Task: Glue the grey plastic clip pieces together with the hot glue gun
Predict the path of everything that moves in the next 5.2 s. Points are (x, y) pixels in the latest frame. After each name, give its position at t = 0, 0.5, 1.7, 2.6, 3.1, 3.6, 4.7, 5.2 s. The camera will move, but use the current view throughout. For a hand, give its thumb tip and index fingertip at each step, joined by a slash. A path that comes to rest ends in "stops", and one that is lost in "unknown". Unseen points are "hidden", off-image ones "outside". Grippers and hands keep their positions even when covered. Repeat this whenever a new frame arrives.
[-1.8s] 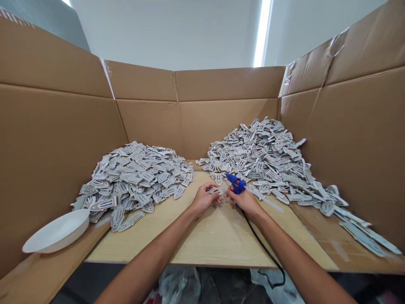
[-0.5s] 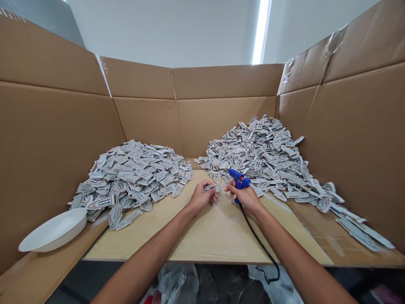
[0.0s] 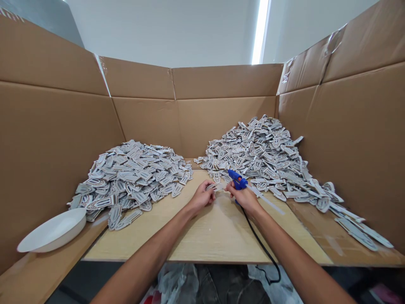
blue hot glue gun: (237, 179) (233, 180) (230, 182) (231, 182) (235, 180) (232, 183) (229, 184) (222, 192)
right hand: (227, 185)/(231, 188) (225, 187)/(228, 190) (222, 189)/(227, 191) (222, 186)/(227, 189) (228, 175)/(226, 187) (228, 175)/(227, 194) (227, 177)/(230, 198) (217, 192)/(224, 198)

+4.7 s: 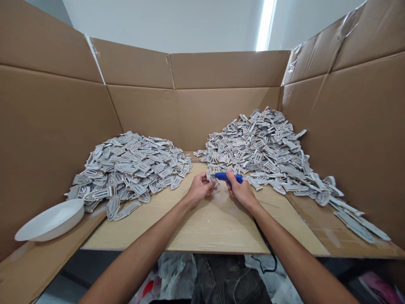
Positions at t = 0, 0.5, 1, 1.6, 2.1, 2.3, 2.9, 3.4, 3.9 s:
blue hot glue gun: (229, 177) (222, 185) (232, 180) stops
left hand: (222, 182)/(215, 179) (217, 184)/(211, 182) (212, 179)/(208, 182) stops
right hand: (227, 170)/(229, 191) (216, 185)/(223, 190) (225, 174)/(230, 189) (225, 175)/(231, 190) stops

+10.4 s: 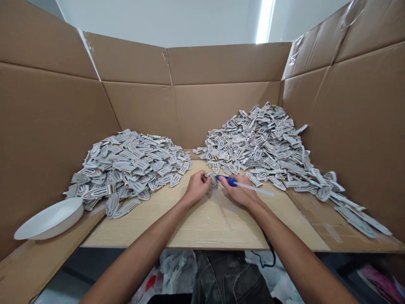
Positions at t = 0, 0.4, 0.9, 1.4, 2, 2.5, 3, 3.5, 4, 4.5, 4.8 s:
blue hot glue gun: (228, 181) (228, 180) (228, 181) (228, 180) (230, 178) (234, 174) (237, 171) (241, 168) (233, 176) stops
right hand: (219, 177)/(227, 189) (220, 177)/(226, 188) (220, 177)/(226, 188) (220, 177)/(226, 189) (222, 174)/(229, 188) (228, 166)/(229, 184) (238, 158)/(232, 177) (241, 157)/(234, 176) (226, 166)/(229, 188) stops

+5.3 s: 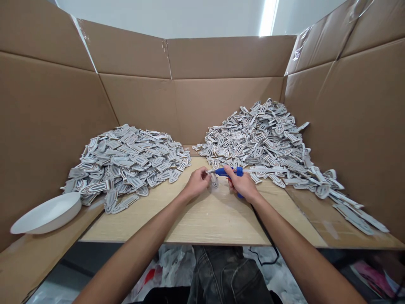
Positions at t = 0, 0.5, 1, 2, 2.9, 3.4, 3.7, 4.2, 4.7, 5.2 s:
blue hot glue gun: (230, 172) (230, 173) (229, 174) (232, 172) (233, 172) (237, 172) (242, 172) stops
left hand: (211, 176)/(210, 178) (212, 176)/(210, 178) (212, 176)/(210, 178) (210, 175)/(211, 176) (195, 169)/(195, 168) (210, 180)/(210, 181) (212, 186)/(212, 184) (211, 183)/(209, 184) (210, 176)/(209, 181) (211, 177)/(209, 182)
right hand: (224, 165)/(230, 185) (223, 166)/(228, 186) (222, 169)/(228, 185) (223, 169)/(230, 182) (225, 170)/(230, 182) (238, 179)/(238, 176) (242, 180)/(248, 175) (243, 181)/(249, 175) (245, 180)/(249, 176) (243, 181)/(245, 179)

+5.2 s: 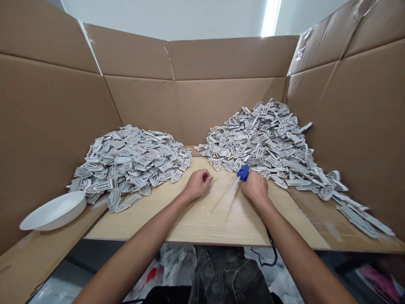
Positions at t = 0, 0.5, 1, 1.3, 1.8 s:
right hand: (245, 182)/(246, 180) (235, 177)/(239, 179) (234, 178)/(237, 180) (233, 178)/(237, 180) (237, 178)/(237, 179)

